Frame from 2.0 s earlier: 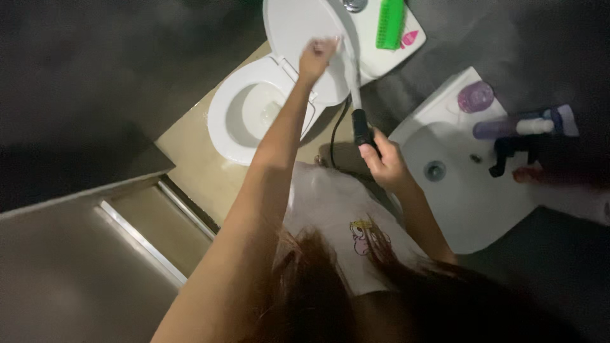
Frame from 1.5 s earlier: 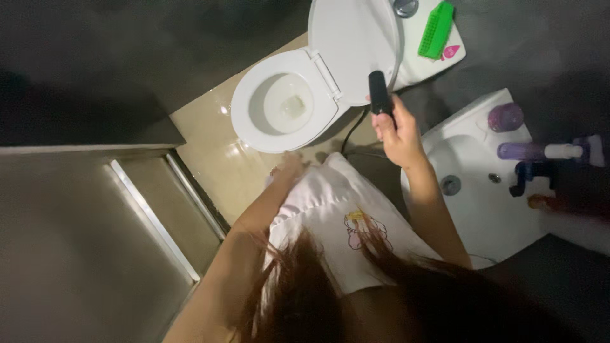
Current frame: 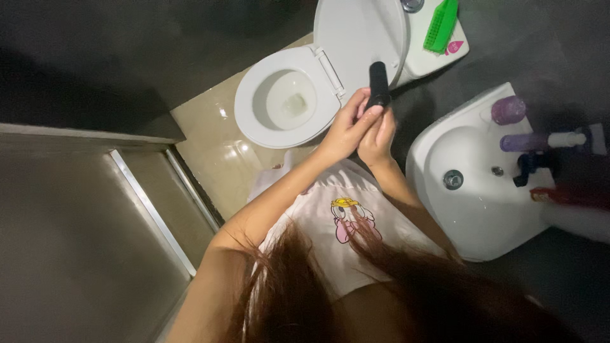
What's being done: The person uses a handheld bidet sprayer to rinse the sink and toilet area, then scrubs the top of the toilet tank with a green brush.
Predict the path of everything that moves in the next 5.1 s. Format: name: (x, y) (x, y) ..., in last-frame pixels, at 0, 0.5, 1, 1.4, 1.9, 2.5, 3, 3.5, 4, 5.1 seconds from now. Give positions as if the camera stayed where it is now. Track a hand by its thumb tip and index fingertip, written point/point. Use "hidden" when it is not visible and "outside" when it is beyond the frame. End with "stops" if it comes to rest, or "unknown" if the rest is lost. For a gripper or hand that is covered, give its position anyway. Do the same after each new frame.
black handheld bidet sprayer: (379, 88) (383, 94) (369, 89) (349, 89) (349, 93) (355, 93) (355, 92) (355, 94) stops
left hand: (377, 108)/(380, 97) (382, 113)/(385, 103) (366, 107)/(368, 98) (349, 99)/(349, 103) (347, 99)/(349, 103) (357, 105)/(352, 106) (357, 104)/(351, 109) (357, 104)/(352, 110) (357, 105)/(353, 116) (357, 102)/(360, 115)
right hand: (372, 109)/(368, 98) (376, 113)/(368, 105) (366, 110)/(358, 96) (353, 105)/(343, 99) (352, 107)/(342, 103) (359, 110)/(347, 102) (357, 109)/(343, 103) (357, 109)/(345, 104) (359, 112)/(348, 108) (359, 111)/(350, 107)

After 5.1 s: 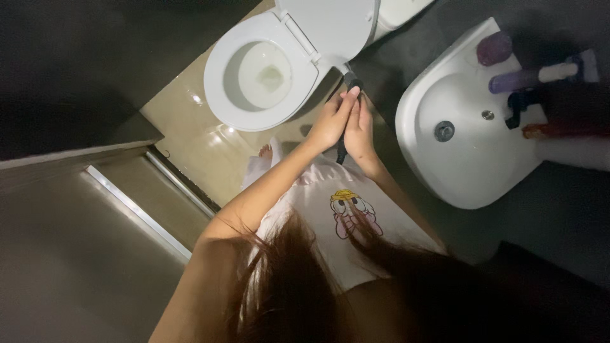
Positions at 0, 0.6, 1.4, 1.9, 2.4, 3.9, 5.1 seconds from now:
black handheld bidet sprayer: (353, 84) (348, 81) (343, 82) (349, 78) (360, 72) (384, 55) (390, 144)
left hand: (353, 91)/(356, 102) (342, 90)/(349, 100) (331, 88)/(343, 97) (338, 88)/(347, 100) (349, 85)/(361, 93) (311, 116)/(312, 111) (309, 203)/(300, 194)
right hand: (355, 99)/(344, 95) (347, 100)/(347, 88) (340, 101)/(345, 83) (347, 101)/(351, 81) (361, 98)/(363, 75) (390, 63)/(374, 63) (396, 139)/(382, 149)

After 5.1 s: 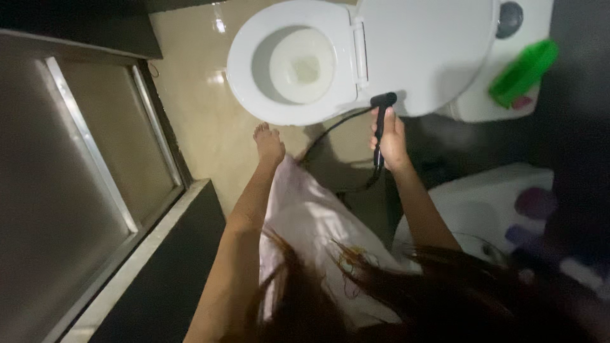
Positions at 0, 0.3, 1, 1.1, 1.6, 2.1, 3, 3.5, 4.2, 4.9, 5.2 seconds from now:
black handheld bidet sprayer: (382, 112) (356, 118) (408, 101) (401, 105) (366, 109) (348, 115) (316, 153) (350, 106) (357, 115) (355, 119) (342, 121)
white toilet seat: (292, 64) (292, 64) (292, 64) (292, 64) (275, 64) (262, 67) (286, 18) (335, 52) (333, 47) stops
left hand: (280, 142)/(275, 130) (274, 136)/(268, 123) (271, 137)/(280, 119) (271, 134)/(276, 117) (267, 133)/(266, 129) (268, 148)/(269, 137) (344, 95)/(334, 44) (421, 93)/(401, 44) (328, 99)/(329, 98) (289, 95)/(295, 93) (268, 99)/(272, 96)
right hand: (391, 110)/(372, 115) (371, 110)/(349, 121) (430, 107)/(403, 104) (422, 107)/(394, 108) (386, 106)/(359, 116) (367, 108)/(342, 119) (315, 148)/(309, 158) (360, 140)/(352, 138) (368, 118)/(350, 117) (373, 122)/(346, 123) (361, 122)/(333, 127)

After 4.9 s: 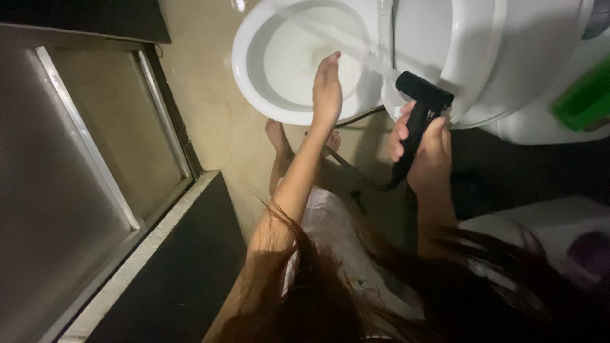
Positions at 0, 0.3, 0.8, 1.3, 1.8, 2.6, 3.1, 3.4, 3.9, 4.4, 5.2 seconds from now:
black handheld bidet sprayer: (420, 111) (403, 113) (374, 127) (375, 131) (362, 137) (353, 134) (348, 132) (341, 140) (355, 114) (431, 81) (432, 87)
left hand: (332, 60)/(338, 54) (305, 63)/(309, 56) (269, 76)/(275, 68) (257, 103)/(261, 101) (261, 106)/(266, 105) (267, 106)/(268, 105) (267, 106)/(269, 104) (266, 108)/(267, 106) (265, 111)/(265, 107) (269, 107)/(269, 105) (270, 96)/(274, 94)
right hand: (447, 119)/(406, 112) (431, 120)/(390, 117) (393, 124)/(359, 131) (390, 129)/(359, 137) (372, 135)/(355, 149) (354, 140)/(361, 142) (351, 142)/(355, 140) (348, 148)/(353, 143) (362, 126)/(363, 122) (437, 93)/(411, 90) (454, 93)/(421, 86)

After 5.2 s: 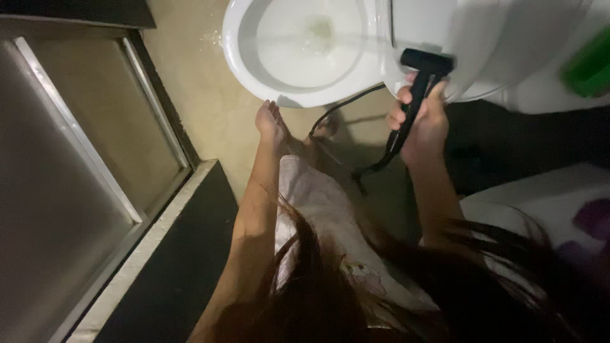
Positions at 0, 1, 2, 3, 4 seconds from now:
black handheld bidet sprayer: (422, 81) (375, 40) (337, 68) (366, 103) (374, 93)
left hand: (266, 99)/(270, 96) (304, 62)/(310, 60) (330, 70)/(339, 91) (355, 112)/(351, 126) (369, 107)/(358, 97)
right hand: (445, 86)/(411, 81) (386, 30)/(369, 43) (360, 51)/(341, 64) (367, 63)/(355, 63) (384, 64)/(370, 75)

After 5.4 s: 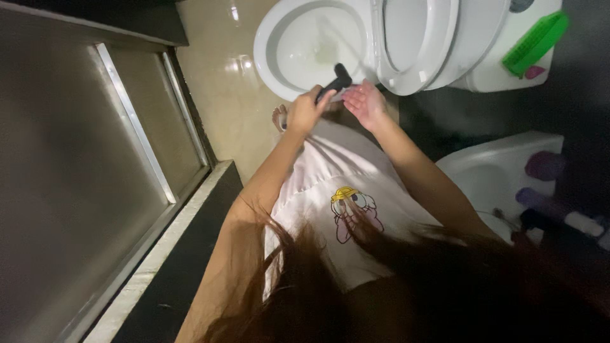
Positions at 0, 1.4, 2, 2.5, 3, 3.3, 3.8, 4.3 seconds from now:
black handheld bidet sprayer: (335, 83) (279, 56) (294, 46) (301, 82) (293, 86) (290, 84) (277, 68) (269, 67)
left hand: (332, 93)/(321, 94) (267, 61)/(292, 71) (288, 58)/(292, 73) (301, 88)/(287, 90) (294, 92)/(279, 97) (290, 88)/(280, 96) (270, 70)/(277, 91) (260, 66)/(277, 83)

